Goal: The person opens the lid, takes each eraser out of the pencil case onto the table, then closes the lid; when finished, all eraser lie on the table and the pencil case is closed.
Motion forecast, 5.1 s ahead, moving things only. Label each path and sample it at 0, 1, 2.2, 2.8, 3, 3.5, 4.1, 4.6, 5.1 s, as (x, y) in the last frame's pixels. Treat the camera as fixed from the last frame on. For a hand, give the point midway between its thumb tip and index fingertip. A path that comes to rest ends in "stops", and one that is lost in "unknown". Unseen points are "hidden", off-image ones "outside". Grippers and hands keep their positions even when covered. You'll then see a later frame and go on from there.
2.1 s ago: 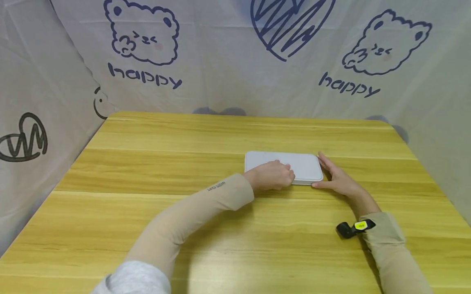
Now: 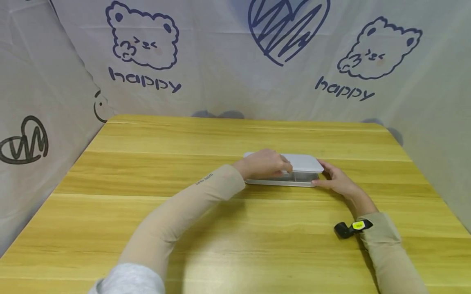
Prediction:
white pencil case: (286, 167) (283, 164) (282, 158) stops
left hand: (283, 173) (283, 158) (273, 137) (268, 137) (266, 140) (264, 145) (263, 143) (261, 140) (257, 145)

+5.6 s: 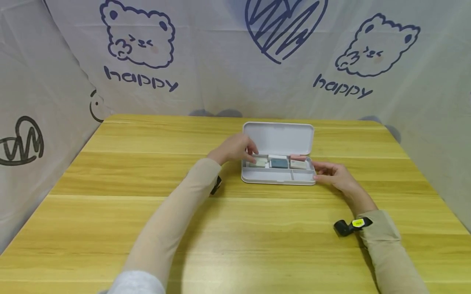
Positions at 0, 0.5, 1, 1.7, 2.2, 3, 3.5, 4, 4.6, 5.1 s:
pale green eraser: (258, 163) (258, 163) (258, 163) (258, 161) (257, 157) (239, 151) (234, 154) stops
left hand: (254, 159) (249, 164) (248, 165) (252, 160) (250, 153) (232, 147) (227, 152) (225, 153) (224, 155) (224, 150)

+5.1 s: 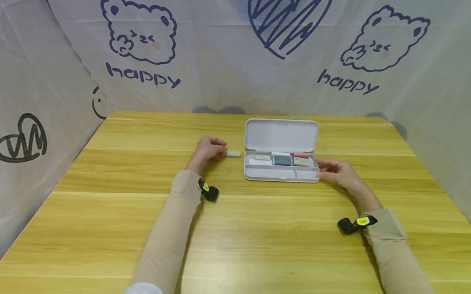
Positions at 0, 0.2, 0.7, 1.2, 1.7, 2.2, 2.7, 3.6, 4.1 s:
left hand: (226, 147) (230, 146) (241, 149) (250, 152) (253, 154) (254, 158) (254, 158) (254, 157) (254, 153)

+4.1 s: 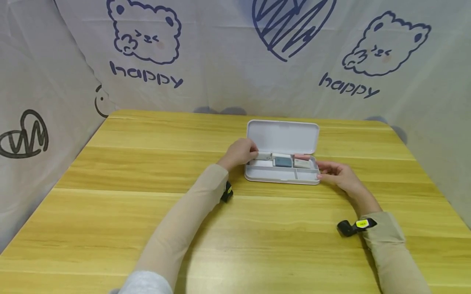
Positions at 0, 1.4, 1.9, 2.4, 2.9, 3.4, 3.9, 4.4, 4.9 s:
small white eraser with a mark: (263, 156) (247, 143) (233, 140) (222, 143) (217, 150) stops
left hand: (255, 154) (240, 137) (227, 135) (216, 137) (212, 144) (215, 147) (213, 149) (210, 149) (212, 142)

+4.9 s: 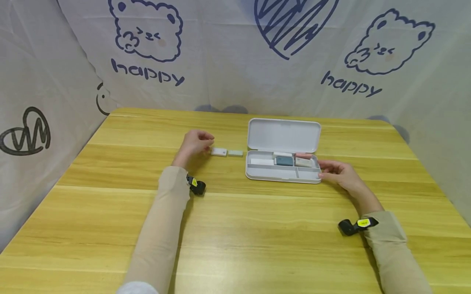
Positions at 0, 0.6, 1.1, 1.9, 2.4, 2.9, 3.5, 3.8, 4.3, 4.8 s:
left hand: (213, 141) (228, 138) (244, 147) (252, 160) (252, 161) (252, 161) (252, 160) (254, 156) (255, 151) (248, 147)

